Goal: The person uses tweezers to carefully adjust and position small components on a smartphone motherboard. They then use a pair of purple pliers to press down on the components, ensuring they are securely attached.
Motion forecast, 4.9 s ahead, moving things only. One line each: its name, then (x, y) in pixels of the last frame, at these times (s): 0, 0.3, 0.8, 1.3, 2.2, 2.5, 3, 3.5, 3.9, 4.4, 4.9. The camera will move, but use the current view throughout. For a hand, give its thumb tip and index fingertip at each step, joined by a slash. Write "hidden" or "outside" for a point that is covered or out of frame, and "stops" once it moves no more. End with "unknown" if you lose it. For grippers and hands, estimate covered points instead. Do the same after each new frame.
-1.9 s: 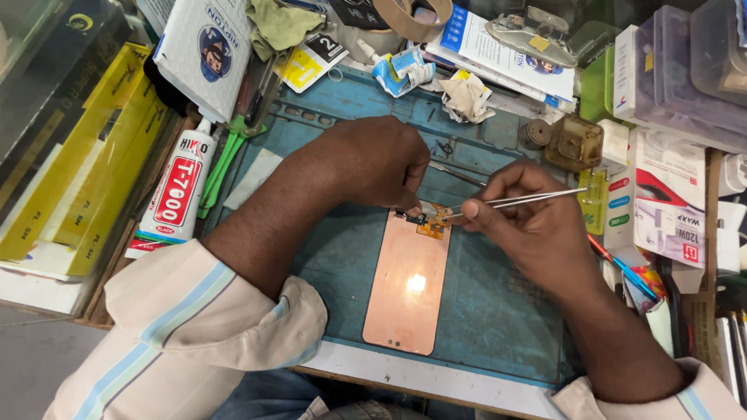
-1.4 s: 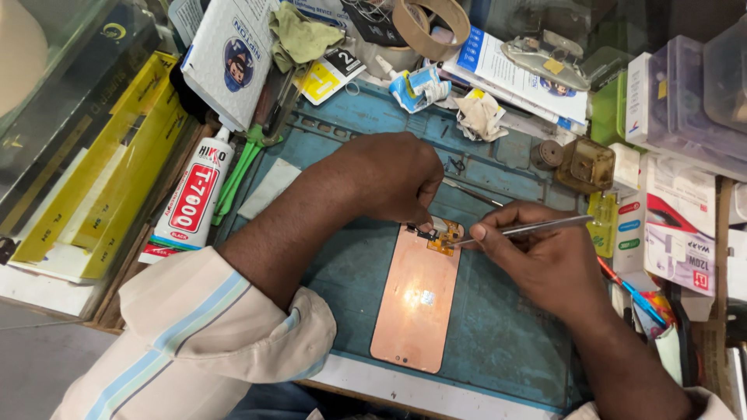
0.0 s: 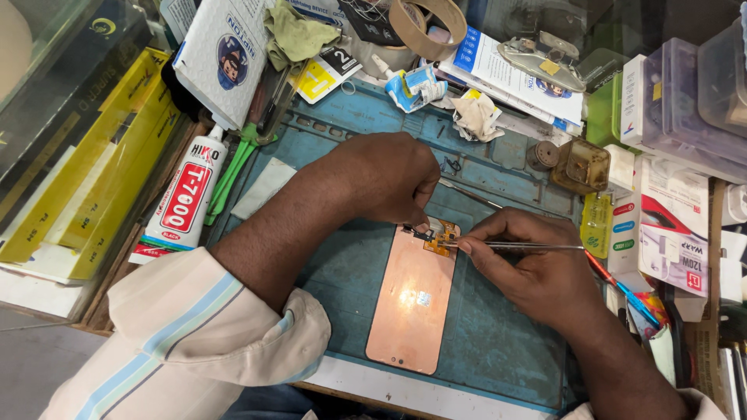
metal tweezers: (514, 245) (514, 245) (516, 245) (512, 241) (512, 240) (508, 237) (507, 239) (507, 236) (506, 234) stops
right hand: (467, 246)/(475, 243) (468, 247)/(473, 242) (467, 248)/(473, 240) (468, 245)/(472, 239) (465, 243)/(468, 239) (465, 241)/(465, 237) (460, 245)/(464, 237) (463, 242)/(462, 236) stops

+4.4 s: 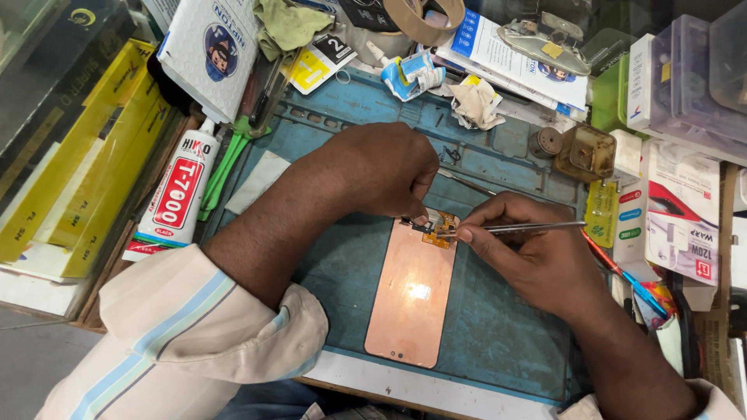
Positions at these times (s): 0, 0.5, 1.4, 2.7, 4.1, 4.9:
copper-backed phone display panel: (411, 289) (408, 289) (408, 291) (407, 289) (411, 292) (387, 250)
metal tweezers: (511, 229) (509, 229) (510, 234) (502, 238) (524, 226) (507, 265)
left hand: (416, 226)/(401, 201) (412, 224)/(397, 202) (411, 225)/(398, 201) (409, 224)/(396, 202) (416, 224)/(401, 202) (377, 234)/(370, 168)
right hand: (467, 235)/(469, 232) (464, 233)/(465, 232) (465, 239)/(468, 235) (456, 242)/(460, 234) (480, 215)/(478, 213) (457, 251)/(452, 246)

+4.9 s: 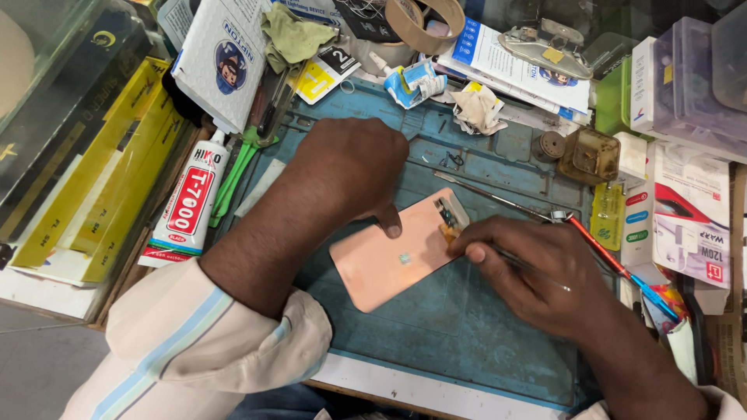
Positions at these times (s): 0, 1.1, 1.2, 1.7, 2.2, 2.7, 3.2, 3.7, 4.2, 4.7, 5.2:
copper-backed phone display panel: (399, 250) (387, 236) stops
left hand: (389, 233)/(382, 168) (393, 234)/(411, 201) stops
right hand: (469, 250)/(464, 246) (469, 271)/(464, 254) (468, 273)/(461, 254) (470, 275)/(467, 256) (469, 277)/(468, 259) (472, 276)/(468, 255) (468, 277)/(462, 259) (468, 275)/(462, 257) (466, 278)/(462, 260) stops

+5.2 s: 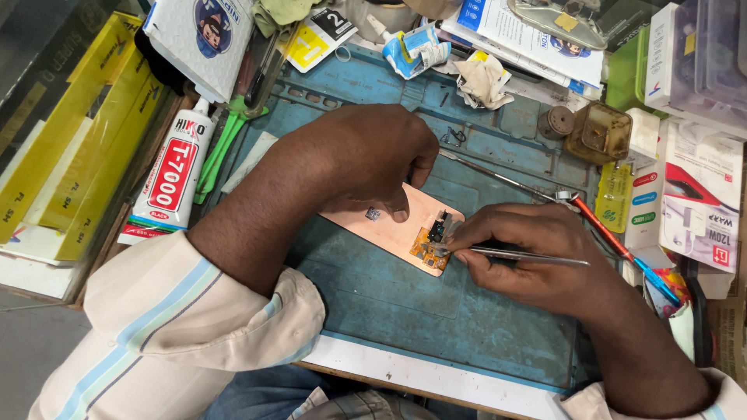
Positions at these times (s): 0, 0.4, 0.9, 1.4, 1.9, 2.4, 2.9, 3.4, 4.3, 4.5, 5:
left hand: (390, 219)/(407, 182) (391, 219)/(406, 184) (389, 218)/(404, 183) (389, 218)/(404, 183) (388, 218)/(404, 182) (390, 220)/(406, 182) (410, 236)/(407, 188) stops

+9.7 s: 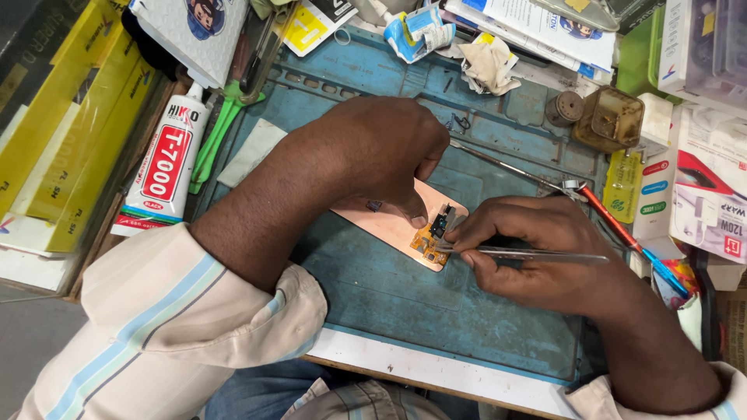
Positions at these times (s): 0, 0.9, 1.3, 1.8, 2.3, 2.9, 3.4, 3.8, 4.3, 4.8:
right hand: (466, 264)/(468, 248) (467, 269)/(470, 251) (469, 275)/(463, 255) (465, 275)/(464, 256) (467, 275)/(468, 259) (466, 276)/(465, 257) (467, 276)/(467, 257) (466, 277)/(470, 261) (466, 275)/(475, 260) (469, 274)/(477, 261)

